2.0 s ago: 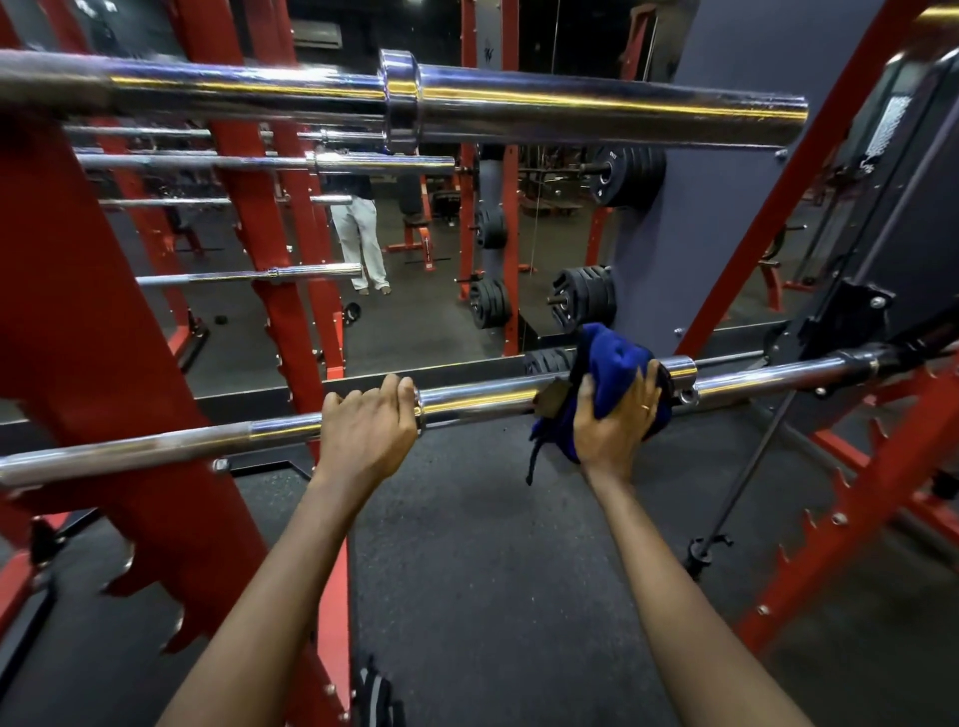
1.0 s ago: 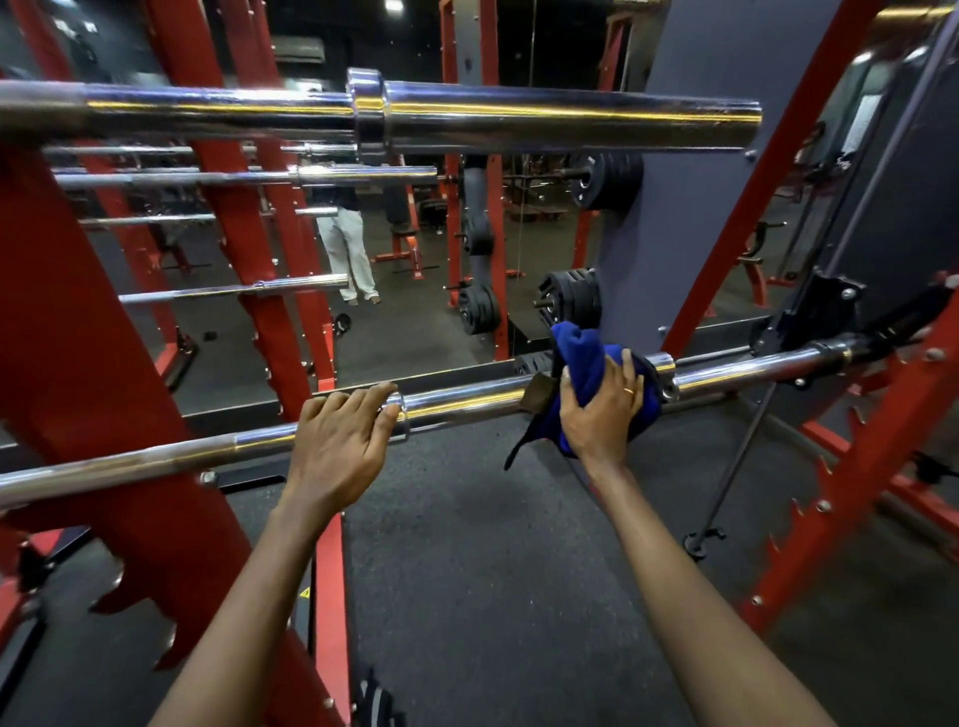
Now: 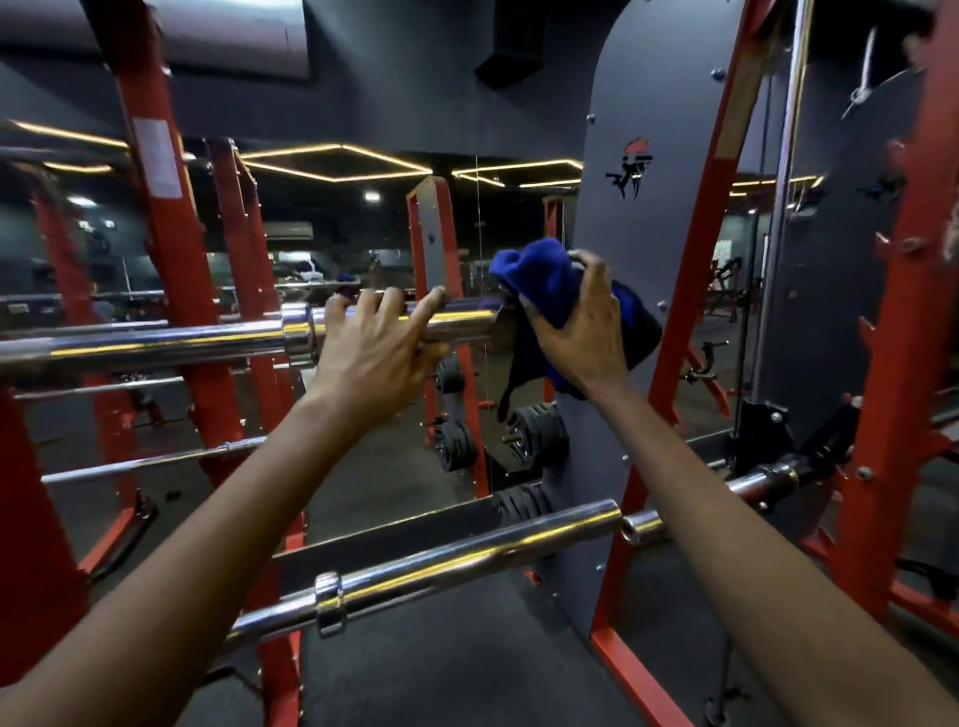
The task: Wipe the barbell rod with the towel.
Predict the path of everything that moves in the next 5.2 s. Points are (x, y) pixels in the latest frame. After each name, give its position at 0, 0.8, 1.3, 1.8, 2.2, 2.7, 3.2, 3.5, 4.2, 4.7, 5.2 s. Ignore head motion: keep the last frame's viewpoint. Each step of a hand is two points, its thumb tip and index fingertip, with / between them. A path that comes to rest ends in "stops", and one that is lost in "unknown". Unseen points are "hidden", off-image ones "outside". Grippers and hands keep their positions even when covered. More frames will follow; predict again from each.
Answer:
blue and black towel: (569, 318) (590, 307) (553, 318) (564, 313) (541, 313) (399, 330) (586, 318) (538, 324) (530, 318) (540, 325) (418, 342)
left hand: (438, 342)/(429, 285) (380, 300)/(362, 304) (352, 297)/(335, 319) (306, 303)/(301, 316) (306, 296)/(306, 334) (274, 302)/(264, 303) (314, 351)/(287, 293) (313, 303)/(290, 321) (296, 345)/(281, 299) (295, 333)/(278, 315) (295, 315)/(289, 293)
right hand: (521, 303)/(562, 268) (558, 291)/(555, 237) (517, 307)/(508, 252) (523, 286)/(527, 276) (504, 279)/(505, 264) (335, 313)/(352, 281) (552, 313)/(570, 276) (483, 293)/(503, 276) (501, 277)/(532, 282) (512, 313)/(531, 285) (366, 328)/(362, 269)

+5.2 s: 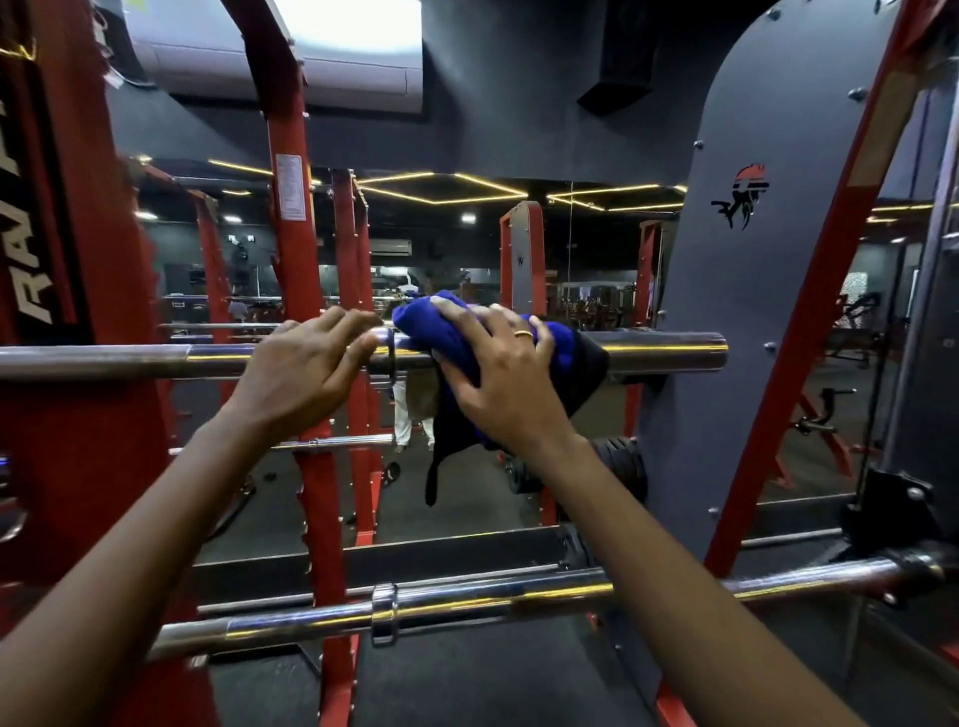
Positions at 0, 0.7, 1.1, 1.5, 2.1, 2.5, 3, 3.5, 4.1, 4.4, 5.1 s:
blue and black towel: (491, 372) (597, 358) (610, 356) (633, 354) (612, 363) (576, 363) (676, 356) (625, 357) (550, 359) (439, 364) (320, 366)
left hand: (381, 339)/(378, 316) (387, 325)/(363, 336) (358, 376)/(353, 332) (361, 354)/(342, 346) (337, 380)/(336, 334) (341, 380)/(337, 338) (340, 371)/(335, 338) (340, 364)/(332, 348) (329, 323)/(319, 335) (244, 403)/(251, 343) (46, 371)/(59, 344)
right hand: (444, 354)/(445, 298) (534, 325)/(558, 293) (583, 337)/(610, 301) (600, 314)/(629, 306) (580, 341)/(606, 312) (523, 340)/(555, 309) (668, 353)/(720, 359) unknown

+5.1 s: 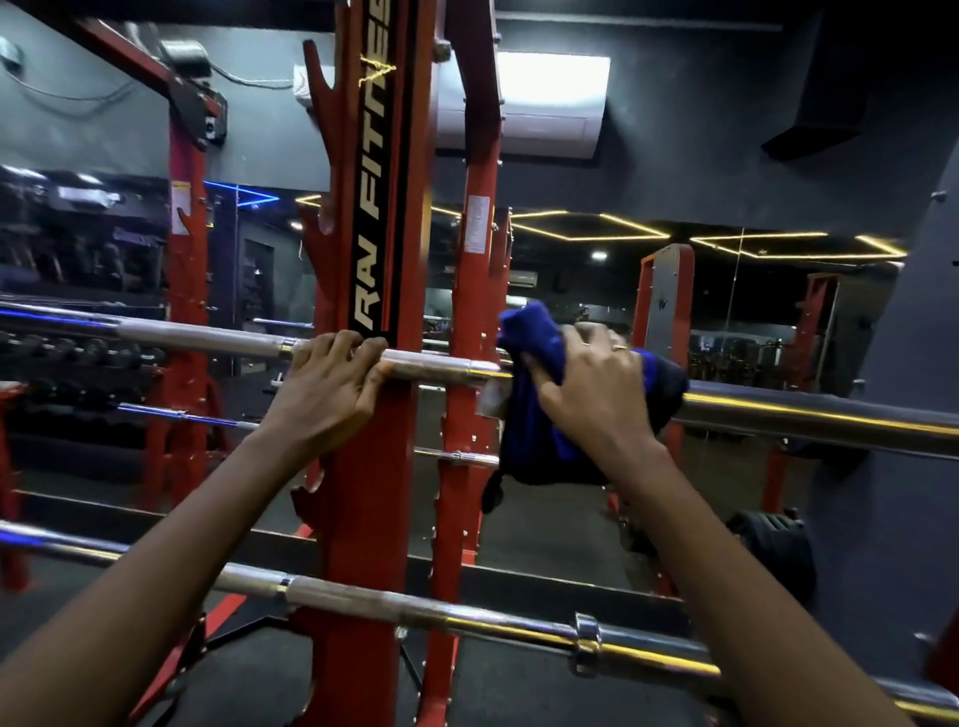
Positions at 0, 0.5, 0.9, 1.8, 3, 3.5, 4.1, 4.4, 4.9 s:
blue and black towel: (578, 396) (505, 393) (474, 381) (434, 385) (496, 386) (533, 394) (413, 375) (381, 354) (283, 350)
left hand: (379, 368)/(378, 348) (364, 359)/(357, 349) (314, 348)/(302, 338) (255, 358)/(247, 333) (231, 371)/(251, 327) (235, 369)/(248, 330) (232, 368)/(249, 330) (221, 369)/(242, 327) (151, 340)/(167, 324)
right hand: (533, 357)/(565, 345) (463, 383)/(488, 352) (424, 369)/(458, 340) (410, 386)/(449, 349) (452, 352)/(509, 351) (496, 352)/(556, 362) (378, 353)/(417, 345) (356, 305)/(377, 313) (238, 353)/(242, 283)

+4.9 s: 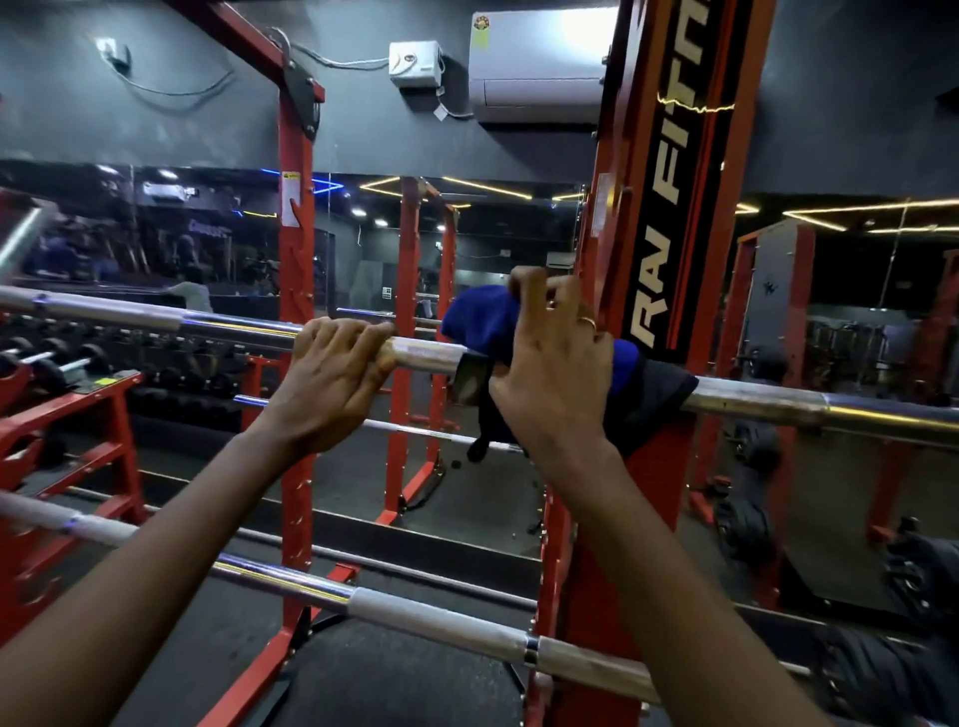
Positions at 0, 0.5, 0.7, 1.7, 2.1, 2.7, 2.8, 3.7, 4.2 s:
blue and black towel: (563, 375) (528, 378) (497, 371) (469, 375) (379, 371) (379, 369) (333, 361) (369, 361) (275, 347)
left hand: (385, 358)/(388, 336) (364, 352)/(377, 328) (303, 341)/(313, 319) (283, 337)/(307, 326) (257, 378)/(281, 313) (231, 353)/(249, 309) (226, 356)/(242, 312) (181, 358)/(189, 308) (175, 357)/(187, 306)
right hand: (500, 377)/(517, 291) (466, 373)/(496, 319) (423, 352)/(452, 314) (436, 345)/(477, 314) (343, 346)/(377, 319) (327, 340)/(374, 319) (281, 350)/(322, 316) (337, 324)/(383, 311) (255, 375)/(254, 312)

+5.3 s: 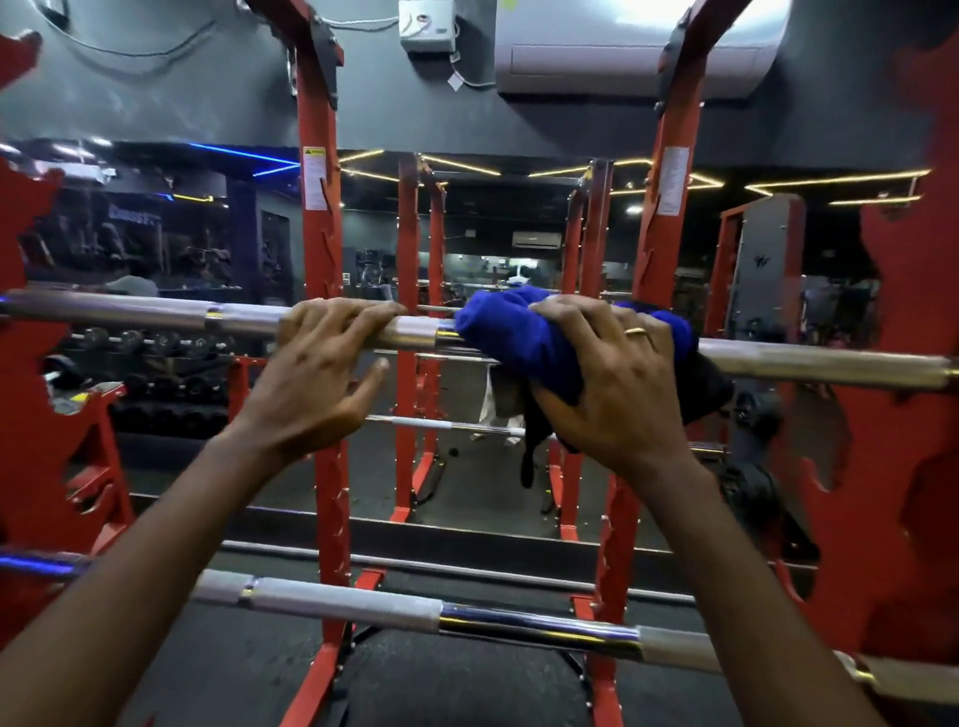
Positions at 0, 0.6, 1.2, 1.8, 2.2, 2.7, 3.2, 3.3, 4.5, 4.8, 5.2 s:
blue and black towel: (587, 363) (584, 363) (526, 367) (505, 358) (504, 351) (468, 326) (457, 352) (453, 348) (300, 355) (294, 345) (240, 342)
left hand: (371, 361)/(380, 310) (300, 344)/(311, 309) (260, 332)/(267, 311) (263, 330)/(268, 309) (257, 329)/(262, 308) (204, 321)/(220, 300) (162, 321)/(191, 300) (156, 323)/(183, 302) (101, 300)/(136, 304) (81, 303)/(134, 296) (12, 313)/(46, 281)
right hand: (535, 373)/(548, 314) (539, 331)/(573, 297) (491, 370)/(558, 333) (506, 410)/(488, 399) (465, 340)/(524, 308) (414, 287)/(431, 234) (377, 304)/(409, 282) (373, 306)/(405, 288) (243, 336)/(257, 271) (207, 299)/(271, 275) (180, 326)/(191, 270)

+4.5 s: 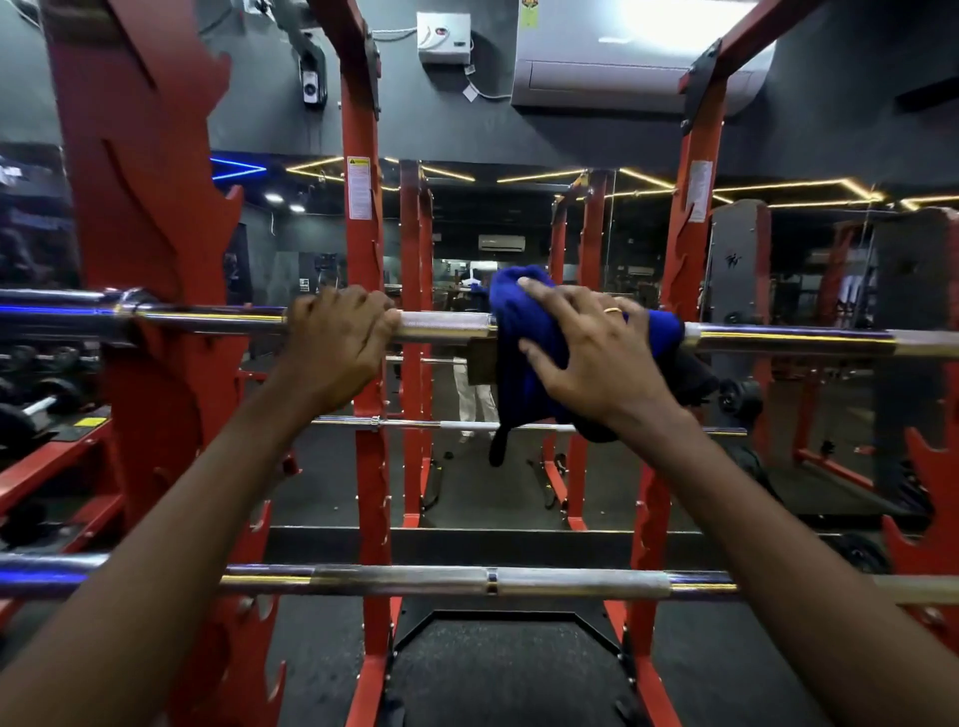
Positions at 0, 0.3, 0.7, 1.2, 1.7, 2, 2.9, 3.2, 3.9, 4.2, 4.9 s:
blue and black towel: (587, 357) (569, 349) (531, 348) (453, 341) (375, 346) (262, 343) (106, 314) (112, 335) (80, 325) (60, 324) (19, 333)
left hand: (388, 315)/(387, 317) (375, 317)/(384, 310) (293, 330)/(300, 298) (238, 323)/(222, 304) (154, 338)/(152, 299) (74, 329)/(80, 286) outside/(16, 306) outside outside outside outside
right hand: (529, 342)/(533, 284) (494, 310)/(527, 287) (480, 336)/(469, 284) (394, 336)/(389, 288) (314, 348)/(282, 284) (205, 364)/(165, 333) (83, 311)/outside (37, 329)/(43, 282) outside/(24, 275) outside/(7, 268) outside/(33, 259)

